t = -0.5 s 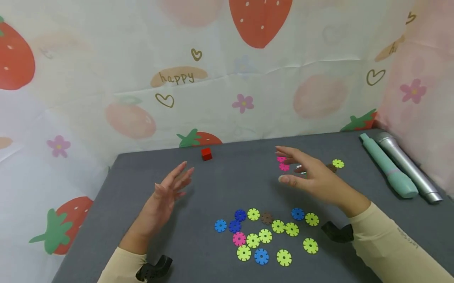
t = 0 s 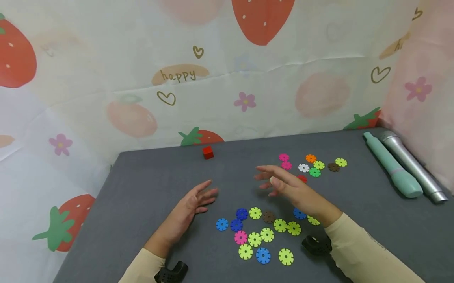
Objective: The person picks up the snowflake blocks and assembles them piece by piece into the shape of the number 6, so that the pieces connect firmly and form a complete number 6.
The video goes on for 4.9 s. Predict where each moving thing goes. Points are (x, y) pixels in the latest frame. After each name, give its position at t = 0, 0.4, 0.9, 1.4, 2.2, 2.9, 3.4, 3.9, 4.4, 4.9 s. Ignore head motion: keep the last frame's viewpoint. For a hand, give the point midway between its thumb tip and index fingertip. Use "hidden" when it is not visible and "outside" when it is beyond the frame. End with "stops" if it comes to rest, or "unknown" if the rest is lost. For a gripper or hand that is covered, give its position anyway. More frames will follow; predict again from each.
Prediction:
light blue snowflake block: (222, 224) (222, 224) (221, 223) (220, 213) (232, 214) (233, 217) (232, 215) (221, 202) stops
yellow-green snowflake block: (255, 213) (255, 213) (256, 212) (256, 205) (247, 208) (244, 214) (241, 213) (229, 199) (224, 195) (225, 196)
left hand: (204, 183) (220, 202) (220, 217) (219, 209) (229, 210) (232, 213) (231, 211) (220, 201) (217, 198) (217, 198)
right hand: (257, 172) (247, 199) (252, 207) (253, 202) (248, 205) (244, 209) (242, 208) (242, 201) (239, 206) (241, 212)

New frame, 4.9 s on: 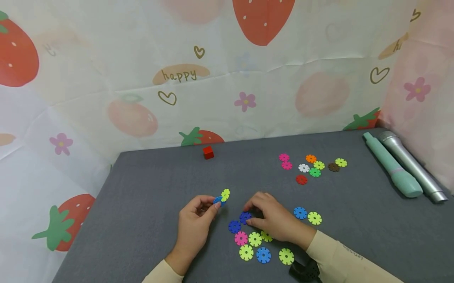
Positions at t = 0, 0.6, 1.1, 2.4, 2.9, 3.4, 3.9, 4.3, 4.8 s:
light blue snowflake block: (219, 200) (221, 202) (226, 207) (228, 211) (228, 211) (229, 214) (230, 213) (223, 207) (219, 206)
yellow-green snowflake block: (226, 195) (229, 198) (235, 205) (237, 209) (236, 211) (238, 214) (237, 211) (224, 199) (214, 200)
dark blue snowflake block: (245, 217) (246, 212) (248, 201) (246, 205) (246, 207) (247, 212) (244, 207) (224, 190) (211, 191)
left hand: (218, 198) (220, 200) (225, 203) (227, 205) (226, 205) (227, 207) (229, 208) (219, 197) (220, 195)
right hand: (241, 212) (245, 205) (249, 196) (247, 200) (246, 203) (247, 208) (245, 202) (240, 206) (232, 221)

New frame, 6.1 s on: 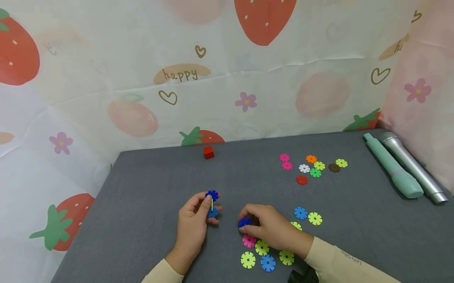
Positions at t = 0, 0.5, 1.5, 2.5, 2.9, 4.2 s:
light blue snowflake block: (213, 212) (221, 220) hidden hidden hidden (214, 222)
yellow-green snowflake block: (211, 205) (223, 213) (228, 219) (228, 221) (228, 221) (213, 211)
dark blue snowflake block: (212, 196) (226, 204) (233, 209) (234, 213) (234, 212) (215, 202)
dark blue snowflake block: (245, 224) (245, 206) (243, 207) (242, 211) (241, 211) (218, 195)
left hand: (212, 192) (223, 199) (230, 206) (231, 208) (231, 208) (209, 192)
right hand: (235, 220) (243, 205) (244, 205) (243, 208) (243, 207) (243, 234)

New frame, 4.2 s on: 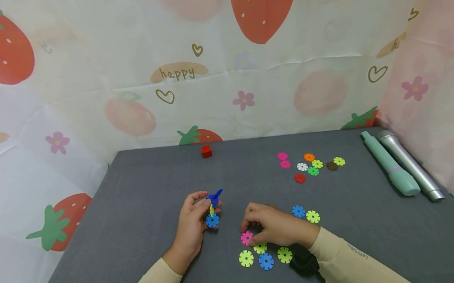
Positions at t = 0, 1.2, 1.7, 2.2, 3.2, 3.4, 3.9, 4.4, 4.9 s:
light blue snowflake block: (212, 221) hidden hidden (221, 234) (218, 224) (213, 219) (218, 203) (222, 202) (225, 204)
yellow-green snowflake block: (211, 210) (218, 217) hidden hidden hidden (212, 217) (211, 201) (214, 203) (217, 203)
dark blue snowflake block: (213, 201) (224, 215) (224, 213) (224, 217) (214, 208) (208, 205) (206, 198) (208, 200) (210, 202)
dark blue snowflake block: (216, 194) (232, 212) (234, 211) (234, 214) (222, 204) (214, 200) (201, 192) (202, 195) (204, 198)
pink snowflake block: (248, 238) (246, 205) (243, 208) (243, 211) (230, 198) (220, 192) (197, 186) (197, 188) (200, 190)
left hand: (207, 191) (230, 207) (231, 206) (233, 209) (224, 199) (215, 195) (202, 187) stops
right hand: (241, 233) (242, 205) (241, 205) (240, 208) (247, 192) (251, 186) (260, 186) (262, 201) (264, 204)

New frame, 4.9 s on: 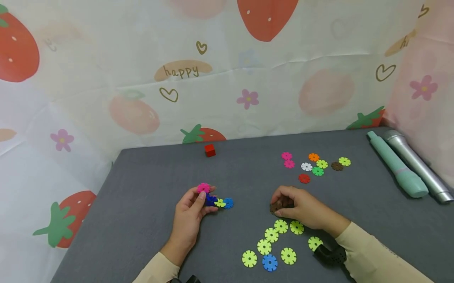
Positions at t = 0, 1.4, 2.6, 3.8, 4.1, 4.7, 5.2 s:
light blue snowflake block: (228, 204) (248, 212) hidden (254, 211) (251, 200) (251, 198) (251, 203)
yellow-green snowflake block: (220, 203) (243, 216) (242, 220) (245, 212) (243, 203) (243, 201) (242, 205)
dark blue snowflake block: (213, 201) (238, 217) (240, 220) (236, 213) (233, 205) stops
dark blue snowflake block: (207, 197) hidden hidden (230, 211) (228, 205) (227, 204) (230, 207)
pink snowflake block: (204, 189) (238, 208) (240, 213) (222, 204) stops
brown snowflake block: (275, 207) (258, 203) (249, 209) (219, 201) (213, 199) (212, 196) (222, 198)
yellow-green snowflake block: (281, 226) (281, 226) (281, 226) (281, 226) (281, 226) (281, 226) (279, 217)
left hand: (207, 187) (234, 206) (236, 210) (223, 194) (218, 192) (217, 192) (223, 196)
right hand: (267, 204) (258, 201) (256, 203) (277, 182) (277, 181) (274, 217) (274, 212)

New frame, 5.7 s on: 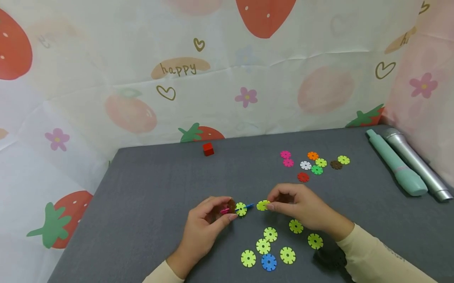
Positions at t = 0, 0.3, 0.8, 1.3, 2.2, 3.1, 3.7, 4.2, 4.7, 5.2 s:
light blue snowflake block: (249, 206) (249, 213) (251, 209) (251, 210) (250, 209) (247, 193) (246, 186) (249, 183) (249, 181) (255, 184)
yellow-green snowflake block: (240, 209) (245, 211) (244, 209) (244, 208) (244, 209) (239, 197) (241, 191) (244, 189) (245, 188) (250, 191)
dark blue snowflake block: hidden hidden hidden hidden hidden (232, 200) (234, 197) (239, 197) (240, 196) (243, 199)
dark blue snowflake block: hidden hidden hidden hidden hidden (227, 203) (228, 200) (232, 200) (233, 199) (239, 203)
pink snowflake block: (225, 211) (232, 216) (234, 218) (234, 217) (235, 218) (218, 200) (219, 201) (223, 201) (225, 202) (231, 204)
brown snowflake block: (231, 206) (241, 213) (241, 216) (241, 215) (242, 216) (222, 206) (211, 200) (215, 201) (217, 201) hidden
yellow-green snowflake block: (263, 205) (256, 208) (253, 212) (253, 211) (248, 214) (217, 193) (208, 193) (213, 194) (215, 194) (223, 198)
yellow-green snowflake block: (270, 234) (270, 234) (270, 234) (270, 234) (270, 234) (270, 234) (270, 234) (270, 234) (269, 233) (264, 216)
left hand: (232, 204) (239, 209) (241, 210) (240, 210) (241, 210) (219, 192) (212, 189) (215, 190) (215, 190) (219, 196)
right hand: (263, 202) (256, 206) (253, 209) (253, 208) (250, 212) (266, 185) (261, 204) (263, 225) (265, 224) (263, 210)

